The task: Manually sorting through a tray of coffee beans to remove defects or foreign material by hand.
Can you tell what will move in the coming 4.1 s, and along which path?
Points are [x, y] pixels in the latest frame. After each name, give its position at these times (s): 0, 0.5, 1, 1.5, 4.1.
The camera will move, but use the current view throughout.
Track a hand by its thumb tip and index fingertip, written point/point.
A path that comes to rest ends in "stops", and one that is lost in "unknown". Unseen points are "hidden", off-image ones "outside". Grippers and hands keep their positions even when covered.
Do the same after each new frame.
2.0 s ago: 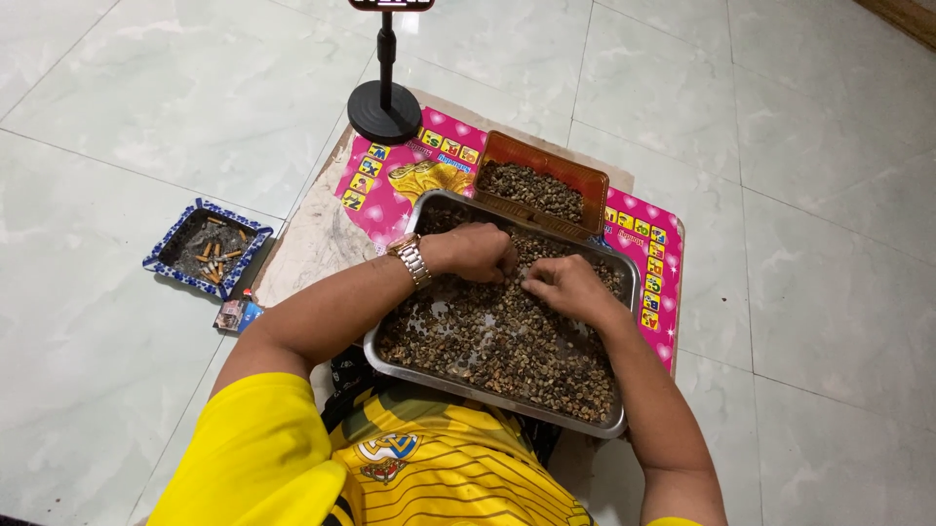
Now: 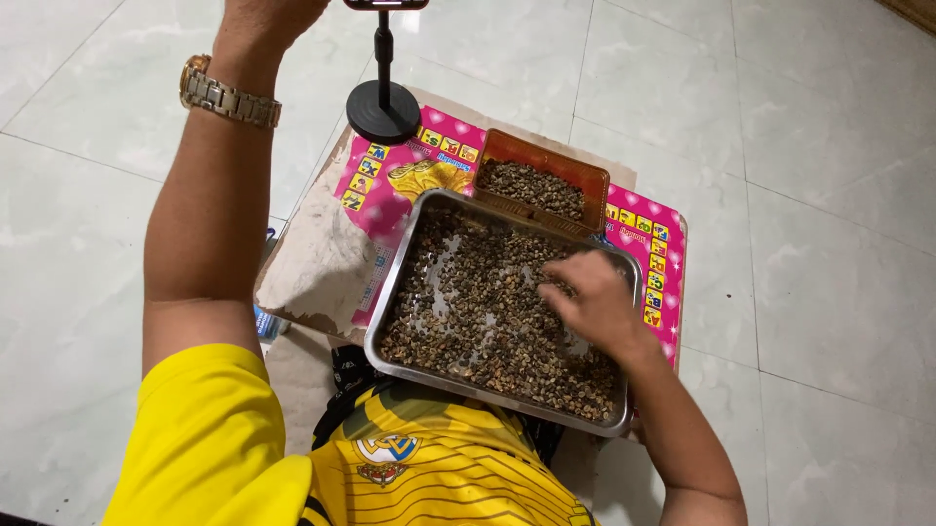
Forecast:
right hand: [544, 284]/[548, 267] [538, 308]/[539, 291] [529, 313]/[531, 311] [532, 292]/[537, 292] outside

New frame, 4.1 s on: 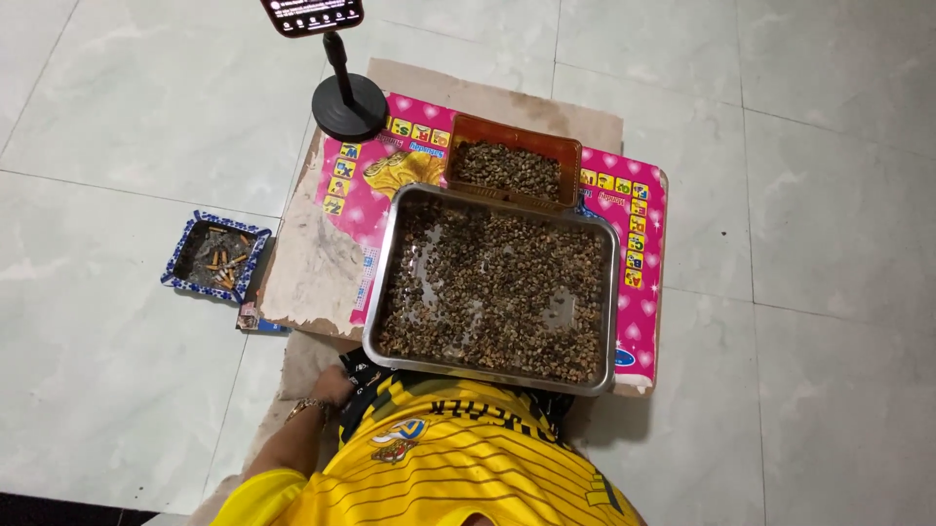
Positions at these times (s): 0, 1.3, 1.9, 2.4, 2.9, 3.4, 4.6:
left hand: [351, 378]/[346, 386] [378, 225]/[379, 214] [489, 245]/[486, 235] [500, 225]/[498, 223] [526, 149]/[521, 140] [506, 234]/[503, 221] [521, 193]/[519, 194]
right hand: [527, 498]/[535, 514] [766, 311]/[771, 308] [509, 258]/[513, 241] [516, 237]/[519, 236] [529, 223]/[524, 222] [531, 220]/[531, 208] [555, 166]/[560, 162]

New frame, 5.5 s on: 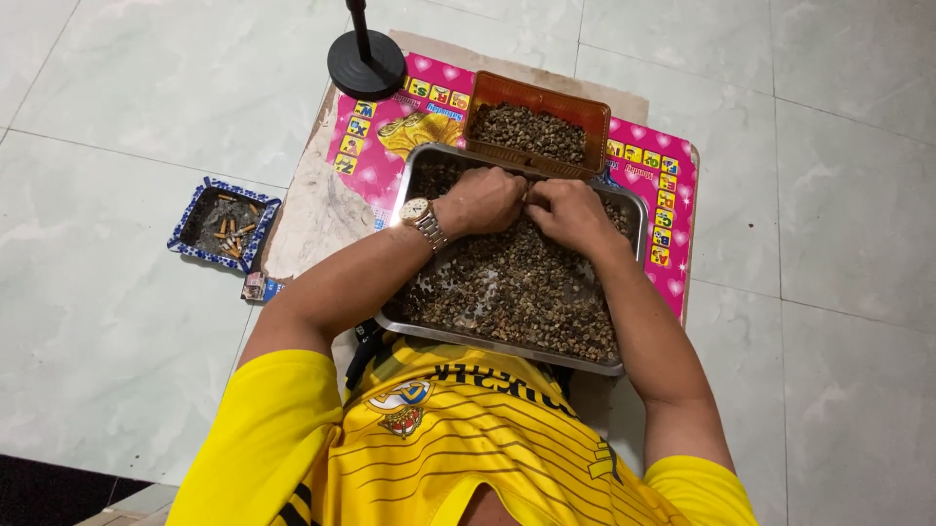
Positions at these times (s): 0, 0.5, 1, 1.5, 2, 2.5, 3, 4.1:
left hand: [514, 205]/[509, 200] [519, 222]/[509, 210] [517, 189]/[513, 188] [531, 164]/[530, 163] [508, 222]/[495, 218] [521, 137]/[516, 150] [515, 205]/[506, 203] [534, 166]/[531, 162]
right hand: [537, 212]/[536, 208] [582, 145]/[583, 128] [536, 217]/[535, 205] [542, 183]/[544, 181] [536, 200]/[536, 191] [523, 231]/[521, 221] [556, 151]/[561, 149] [517, 241]/[522, 238]

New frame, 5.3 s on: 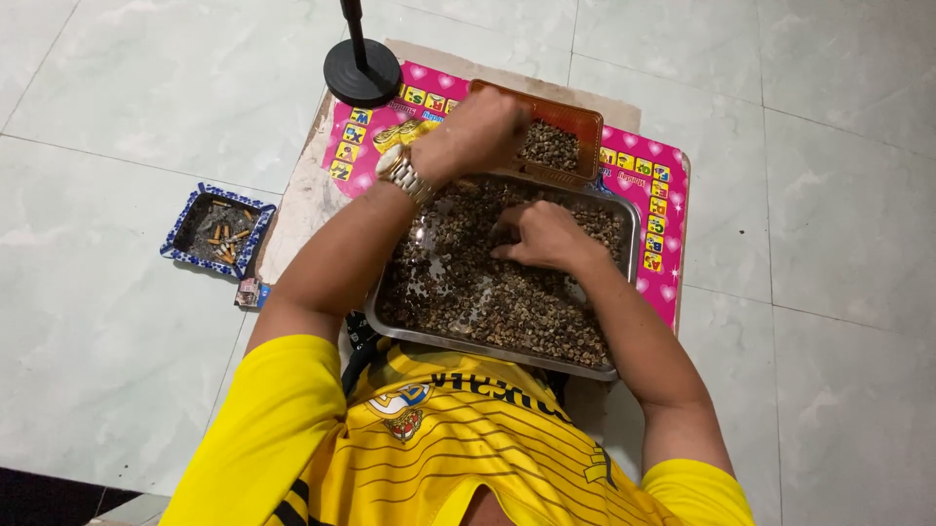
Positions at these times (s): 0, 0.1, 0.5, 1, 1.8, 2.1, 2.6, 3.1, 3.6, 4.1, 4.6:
left hand: [505, 134]/[505, 149] [522, 128]/[530, 116] [504, 207]/[499, 203] [494, 236]/[484, 237] [550, 192]/[535, 162] [514, 190]/[495, 188] [479, 234]/[477, 237] [514, 203]/[510, 207] [505, 220]/[496, 217] [511, 207]/[515, 212] [493, 217]/[491, 213]
right hand: [499, 256]/[505, 239] [504, 255]/[504, 242] [531, 215]/[536, 211] [542, 162]/[552, 144] [508, 234]/[534, 217] [525, 238]/[534, 218] [518, 233]/[518, 230] [549, 187]/[543, 184] [525, 231]/[525, 211] [523, 216]/[527, 218] [518, 224]/[517, 210]

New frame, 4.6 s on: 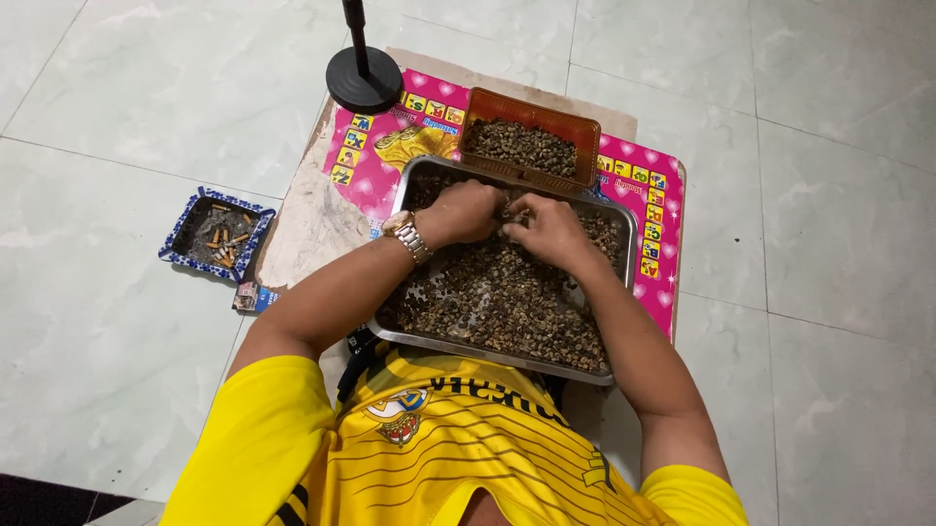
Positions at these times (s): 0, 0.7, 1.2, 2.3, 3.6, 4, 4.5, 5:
left hand: [492, 223]/[491, 219] [523, 184]/[522, 193] [551, 169]/[546, 161] [494, 236]/[490, 239] [489, 265]/[475, 262] [503, 192]/[494, 199] [494, 218]/[485, 206] [493, 228]/[481, 232]
right hand: [517, 230]/[517, 216] [509, 232]/[513, 235] [524, 222]/[529, 225] [517, 229]/[521, 221] [543, 175]/[555, 143] [527, 238]/[527, 229] [521, 247]/[529, 224] [525, 235]/[524, 227]

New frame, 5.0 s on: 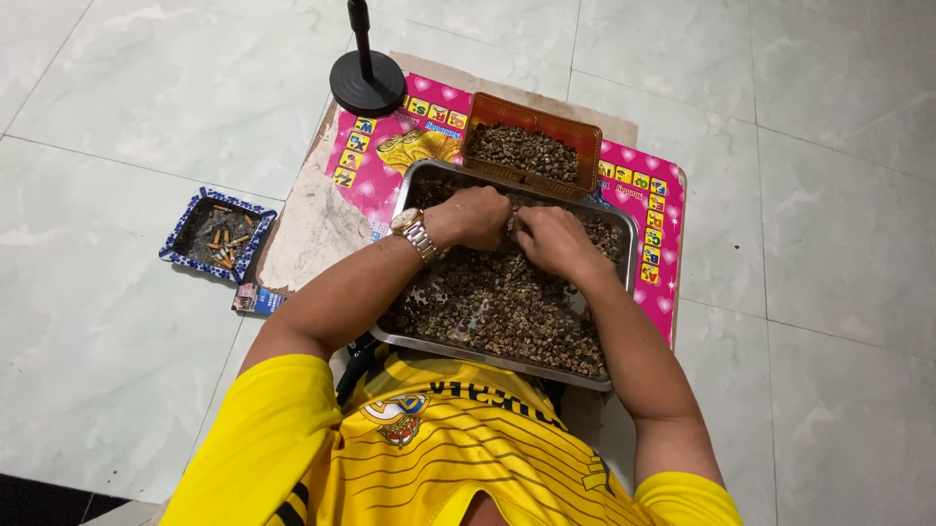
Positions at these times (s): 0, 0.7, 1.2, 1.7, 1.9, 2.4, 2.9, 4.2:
left hand: [493, 230]/[481, 234] [526, 120]/[523, 132] [522, 196]/[523, 196] [500, 266]/[493, 247] [501, 272]/[495, 262] [506, 228]/[508, 236] [506, 245]/[498, 243] [498, 261]/[496, 255]
right hand: [524, 237]/[524, 230] [516, 238]/[516, 240] [565, 162]/[569, 157] [533, 243]/[535, 230] [520, 271]/[523, 250] [524, 233]/[524, 231] [526, 239]/[524, 232] [520, 261]/[522, 235]

